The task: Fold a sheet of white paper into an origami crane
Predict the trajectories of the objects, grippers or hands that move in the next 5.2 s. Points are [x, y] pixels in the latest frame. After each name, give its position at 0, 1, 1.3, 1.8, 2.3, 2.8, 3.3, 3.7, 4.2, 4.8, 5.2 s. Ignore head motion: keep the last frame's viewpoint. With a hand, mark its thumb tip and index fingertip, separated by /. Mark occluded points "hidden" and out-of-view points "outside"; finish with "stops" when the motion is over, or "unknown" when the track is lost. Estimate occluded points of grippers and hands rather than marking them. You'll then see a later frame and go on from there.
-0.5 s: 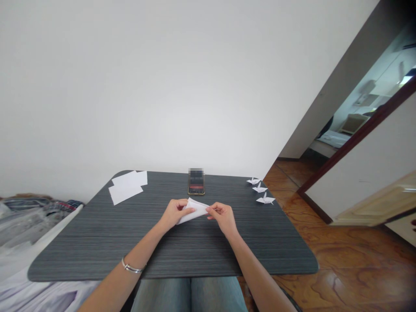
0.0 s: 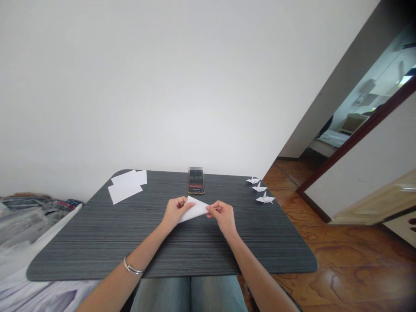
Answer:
left hand: [194, 204]/[189, 210] [194, 203]/[192, 201] [194, 203]/[192, 198] [194, 204]/[192, 201] stops
right hand: [207, 207]/[209, 210] [209, 204]/[209, 205] [210, 204]/[209, 206] [211, 203]/[209, 206] [212, 203]/[209, 208] [214, 200]/[210, 207] [214, 200]/[210, 208] [212, 201]/[209, 210] [215, 199]/[210, 208] [214, 201]/[212, 206] [211, 203]/[209, 208]

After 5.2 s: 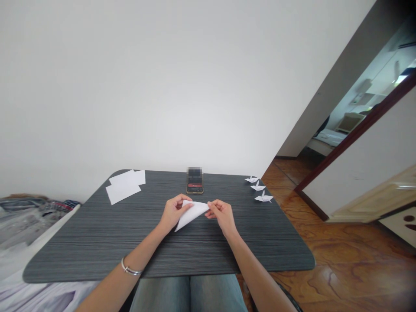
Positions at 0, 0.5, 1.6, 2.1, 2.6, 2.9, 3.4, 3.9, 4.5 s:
folded white paper triangle: [192, 211] [191, 213] [199, 206] stops
left hand: [193, 204]/[191, 203] [193, 206]/[193, 203] [193, 206]/[190, 196] [190, 204]/[185, 203] stops

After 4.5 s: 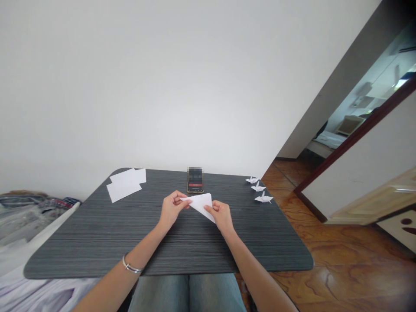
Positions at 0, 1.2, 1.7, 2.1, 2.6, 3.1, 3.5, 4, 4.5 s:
folded white paper triangle: [202, 204] [203, 202] [203, 202] [202, 202] [203, 201] [200, 207] [200, 206] [201, 218] [196, 221]
left hand: [190, 201]/[186, 199] [189, 200]/[187, 199] [186, 196]/[186, 197] [178, 191]/[179, 188] [188, 198]/[187, 194] [189, 199]/[187, 193] [196, 207]/[195, 197] [199, 213]/[203, 209] [194, 207]/[195, 203]
right hand: [204, 206]/[205, 208] [208, 204]/[211, 208] [208, 203]/[211, 207] [208, 203]/[212, 207] [209, 203]/[213, 208] [203, 207]/[207, 197] [203, 207]/[204, 208] [212, 200]/[209, 202] [210, 207]/[210, 210]

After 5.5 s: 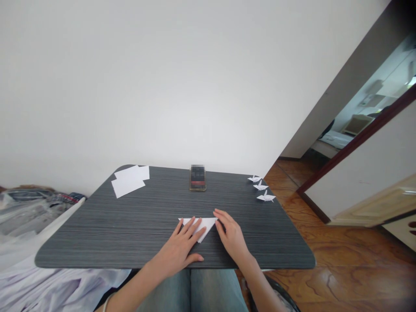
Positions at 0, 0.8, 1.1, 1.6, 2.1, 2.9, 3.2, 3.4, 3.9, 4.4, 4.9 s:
right hand: [219, 221]/[213, 213] [207, 239]/[206, 221] stops

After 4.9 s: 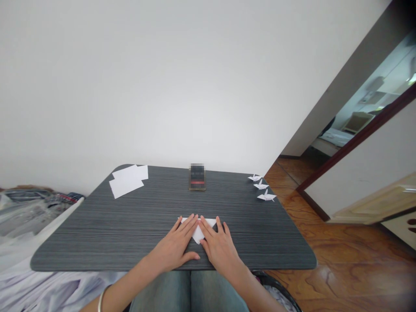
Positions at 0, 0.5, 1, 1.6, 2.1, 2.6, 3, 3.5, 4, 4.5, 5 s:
right hand: [202, 240]/[198, 221] [203, 241]/[205, 221] [204, 237]/[209, 218] [210, 237]/[213, 219] [213, 236]/[218, 219] [211, 241]/[210, 224] [211, 238]/[211, 221] [215, 239]/[213, 233] [215, 243]/[209, 232] [216, 243]/[214, 224] [211, 242]/[210, 222]

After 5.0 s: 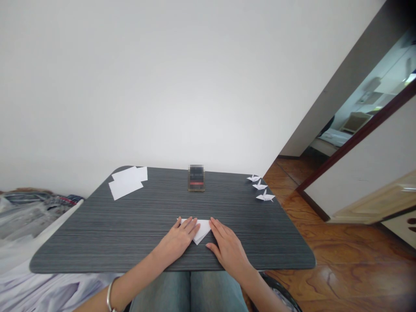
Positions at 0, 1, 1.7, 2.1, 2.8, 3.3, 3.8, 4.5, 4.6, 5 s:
left hand: [191, 233]/[200, 227] [199, 257]/[202, 227] [199, 258]/[202, 228] [199, 258]/[201, 226] [194, 251]/[189, 223] [194, 253]/[187, 223] [195, 250]/[185, 222] [196, 251]/[193, 221] stops
right hand: [209, 243]/[208, 222] [200, 239]/[204, 220] [203, 241]/[211, 221] [199, 245]/[204, 221] [193, 246]/[198, 220] [194, 247]/[201, 220] [199, 244]/[209, 220] [196, 248]/[201, 222] stops

